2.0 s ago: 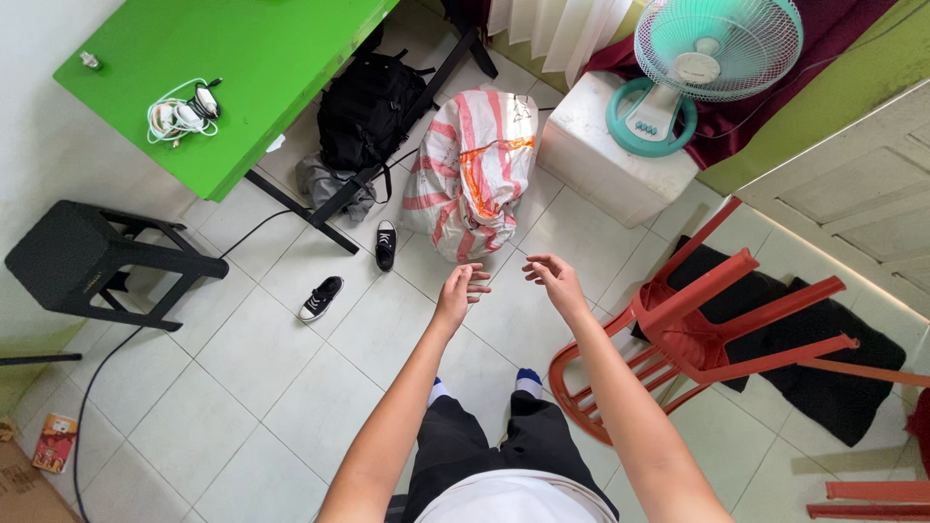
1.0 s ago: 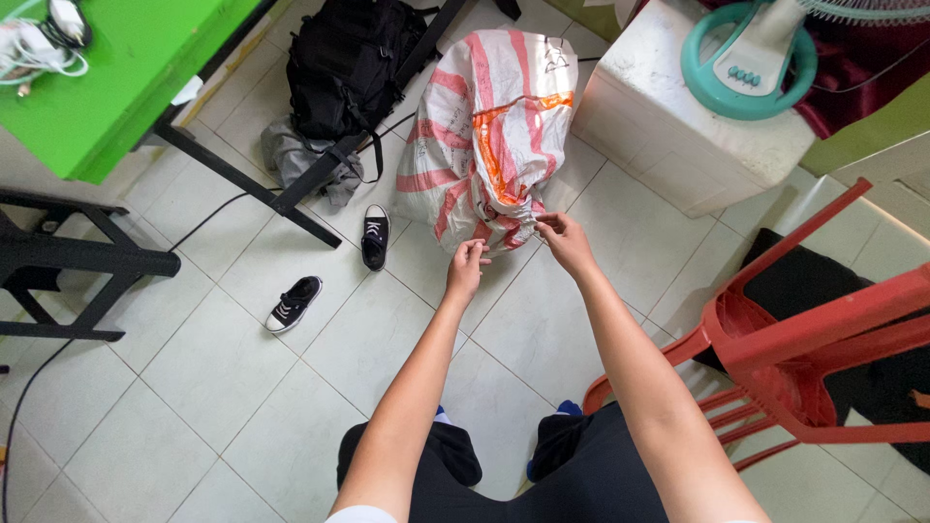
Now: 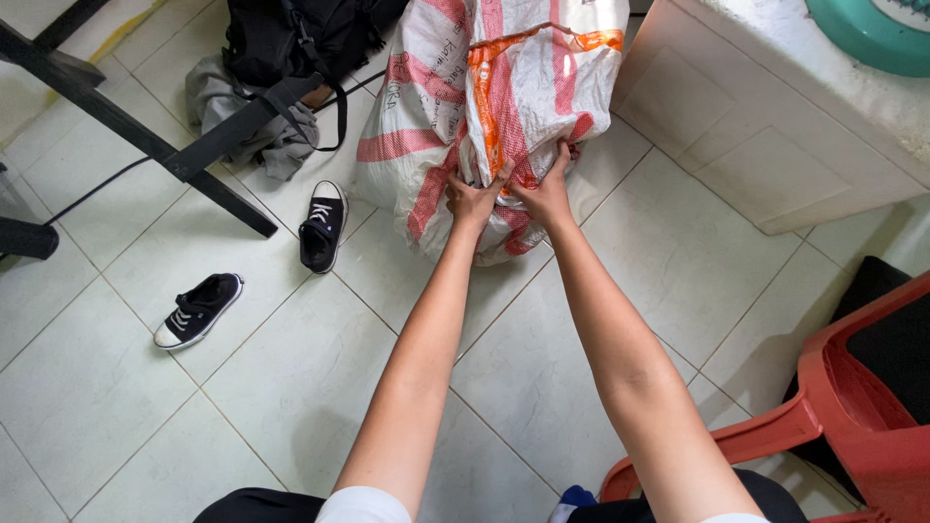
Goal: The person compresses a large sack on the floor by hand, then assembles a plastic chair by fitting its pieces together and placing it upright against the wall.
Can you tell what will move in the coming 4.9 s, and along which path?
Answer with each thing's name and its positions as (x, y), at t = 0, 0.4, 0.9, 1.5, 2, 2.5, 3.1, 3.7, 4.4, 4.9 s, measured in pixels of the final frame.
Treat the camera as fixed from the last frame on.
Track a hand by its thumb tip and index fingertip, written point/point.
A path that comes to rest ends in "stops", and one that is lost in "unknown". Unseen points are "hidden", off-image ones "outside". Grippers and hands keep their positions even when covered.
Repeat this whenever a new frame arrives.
white sack with red stripes: (491, 109) (489, 110) (474, 95) (484, 120) (492, 101) (511, 170) (520, 167) (497, 135) (463, 104) (479, 124)
left hand: (511, 171)/(446, 171) (507, 161)/(440, 174) (491, 161)/(478, 173) (494, 247)/(489, 241) (476, 241)/(471, 235) (501, 227)/(440, 173) (533, 228)/(517, 219) (474, 177)/(412, 130) (427, 169)/(393, 135) (441, 175)/(429, 158)
right hand: (510, 179)/(566, 138) (506, 193)/(508, 174) (498, 194)/(499, 176) (527, 154)/(590, 136) (530, 161)/(529, 153) (488, 269)/(478, 259) (566, 232)/(563, 227) (563, 169)/(566, 109) (546, 111)/(544, 112) (495, 164)/(517, 136)

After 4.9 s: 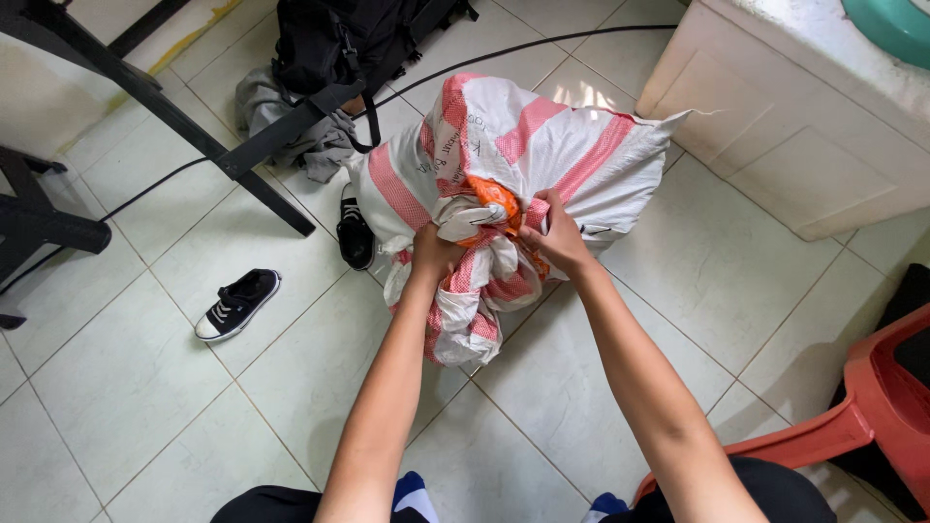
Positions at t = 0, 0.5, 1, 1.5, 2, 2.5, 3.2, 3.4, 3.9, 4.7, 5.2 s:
white sack with red stripes: (504, 192) (482, 186) (496, 235) (487, 222) (492, 232) (485, 232) (485, 227) (485, 234) (494, 239) (473, 213) (427, 230)
left hand: (471, 234)/(460, 219) (487, 222)/(477, 185) (522, 261)/(503, 186) (503, 237)/(513, 196) (524, 252)/(513, 224) (518, 271)/(486, 209) (504, 261)/(487, 224) (502, 265)/(488, 238) (502, 263)/(491, 234) (470, 215)/(457, 181) (427, 231)/(408, 193)
right hand: (519, 226)/(538, 199) (486, 229)/(490, 180) (520, 254)/(516, 225) (518, 239)/(515, 225) (517, 290)/(541, 205) (502, 267)/(517, 206) (499, 250)/(509, 226) (496, 255)/(510, 236) (500, 253)/(516, 234) (470, 202)/(490, 179) (427, 224)/(443, 194)

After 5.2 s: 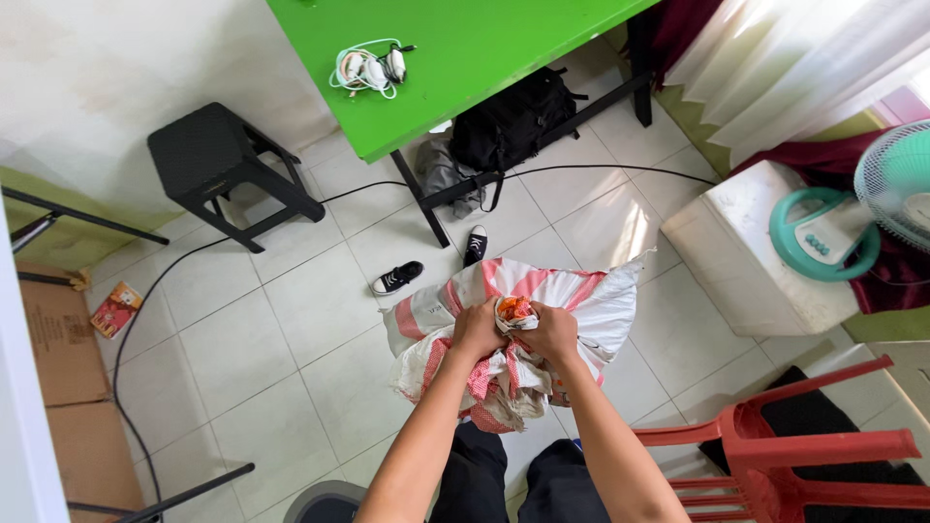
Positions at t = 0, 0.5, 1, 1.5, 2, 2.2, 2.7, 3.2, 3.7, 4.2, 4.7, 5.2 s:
white sack with red stripes: (509, 331) (448, 324) (402, 313) (387, 298) (364, 297) (359, 312) (338, 347) (297, 371) (266, 380) (251, 370) (273, 368) (299, 355)
left hand: (508, 332)/(503, 303) (439, 321)/(428, 293) (386, 300)/(367, 278) (371, 276)/(344, 264) (347, 276)/(313, 271) (339, 291)/(305, 290) (313, 337)/(273, 342) (266, 367)/(219, 375) (230, 378)/(184, 389) (217, 367)/(157, 380) (262, 372)/(246, 379) (323, 370)/(303, 378)
right hand: (510, 330)/(522, 308) (441, 312)/(450, 285) (384, 291)/(388, 269) (366, 265)/(360, 247) (336, 267)/(326, 253) (325, 283)/(311, 268) (301, 329)/(284, 317) (259, 358)/(238, 346) (222, 367)/(200, 356) (204, 348)/(164, 345) (270, 340)/(257, 342) (324, 336)/(317, 337)

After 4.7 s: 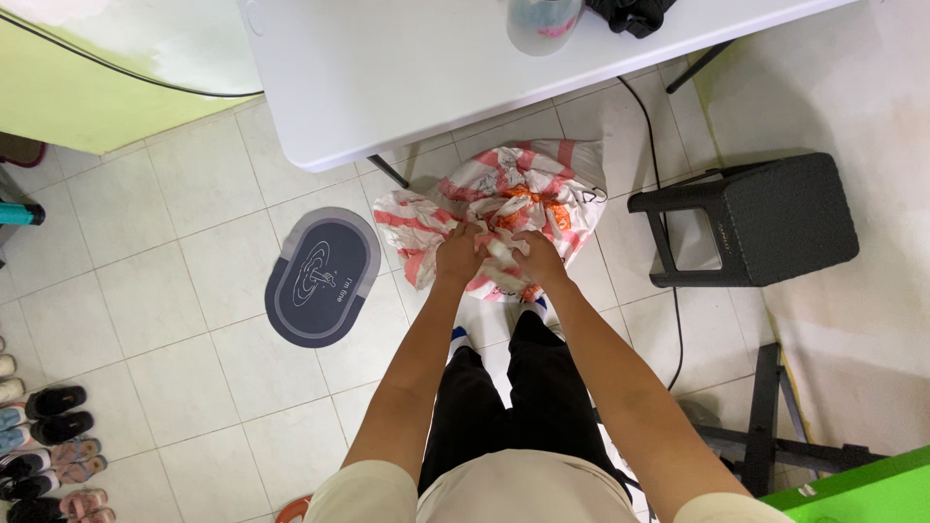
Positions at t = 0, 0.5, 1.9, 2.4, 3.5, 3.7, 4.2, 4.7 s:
white sack with red stripes: (498, 215) (512, 254) stops
left hand: (482, 245)/(478, 229) (471, 315)/(467, 293) (528, 365)/(519, 337) (543, 396)/(530, 369) (499, 445)/(485, 408) (490, 445)/(477, 410) (480, 445)/(471, 410) (490, 429)/(484, 398)
right hand: (514, 250)/(515, 235) (506, 314)/(508, 303) (576, 366)/(576, 354) (592, 389)/(591, 377) (560, 428)/(560, 414) (552, 435)/(552, 421) (544, 436)/(548, 422) (551, 433)/(555, 418)

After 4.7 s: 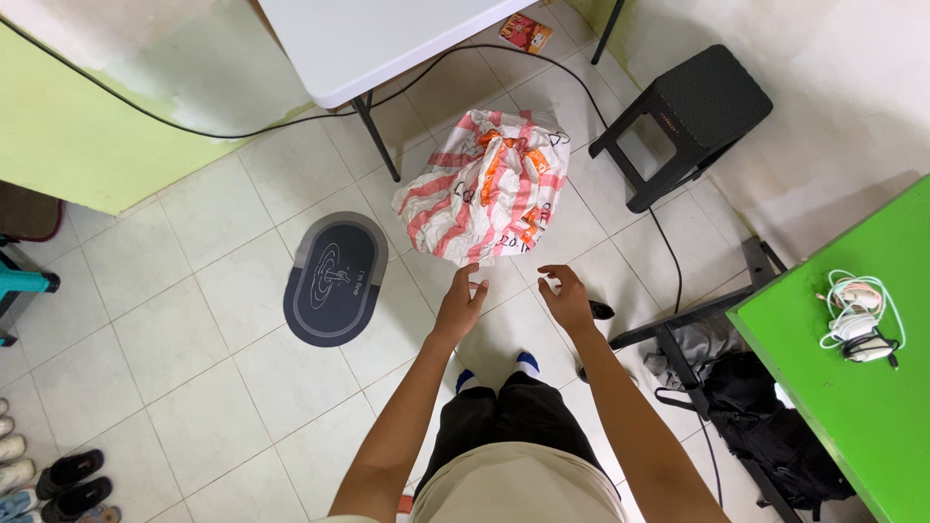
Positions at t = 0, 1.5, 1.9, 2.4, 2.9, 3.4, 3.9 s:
white sack with red stripes: (485, 186) (485, 186) (485, 186) (486, 206) (478, 211) (474, 214) (475, 206)
left hand: (486, 284)/(475, 268) (477, 242)/(461, 227) (486, 257)/(465, 239) (493, 256)/(466, 235) (490, 262)/(454, 234) (486, 261)/(449, 238) (482, 258)/(447, 235)
right hand: (539, 282)/(539, 271) (523, 244)/(525, 232) (511, 254)/(517, 241) (499, 253)/(514, 230) (486, 256)/(509, 225) (482, 257)/(501, 223) (482, 251)/(497, 218)

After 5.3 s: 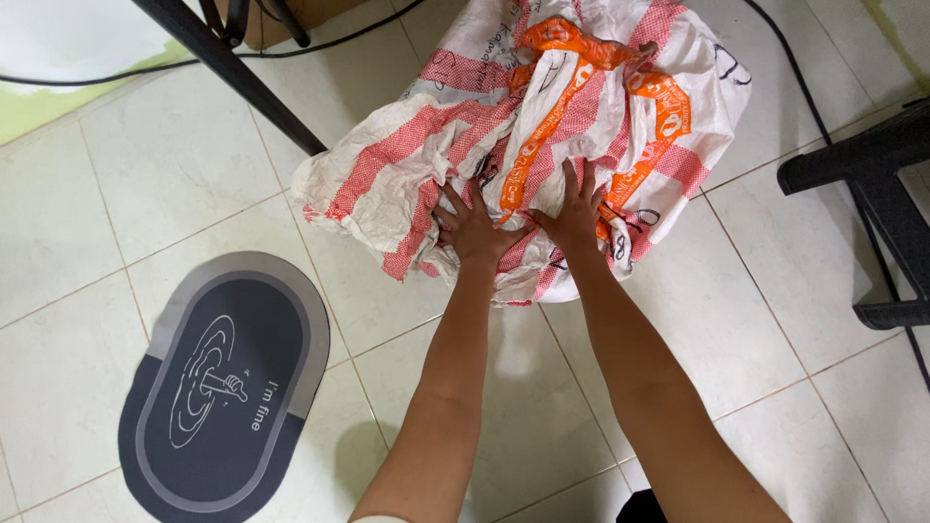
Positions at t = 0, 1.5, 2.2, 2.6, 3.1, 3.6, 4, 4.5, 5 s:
white sack with red stripes: (538, 134) (556, 117) (571, 123) (547, 123) (558, 118) (545, 101) (559, 64) stops
left hand: (532, 234)/(470, 179) (550, 226)/(510, 151) (558, 219)/(518, 147) (546, 225)/(515, 155) (541, 256)/(511, 206) (541, 251)/(503, 214) (559, 258)/(519, 219) (635, 280)/(591, 227) outside/(769, 145)
right hand: (530, 216)/(569, 160) (549, 173)/(589, 118) (536, 250)/(574, 184) (531, 244)/(569, 170) (547, 219)/(593, 153) (544, 252)/(584, 186) (570, 263)/(621, 211) (660, 310)/(714, 265) outside

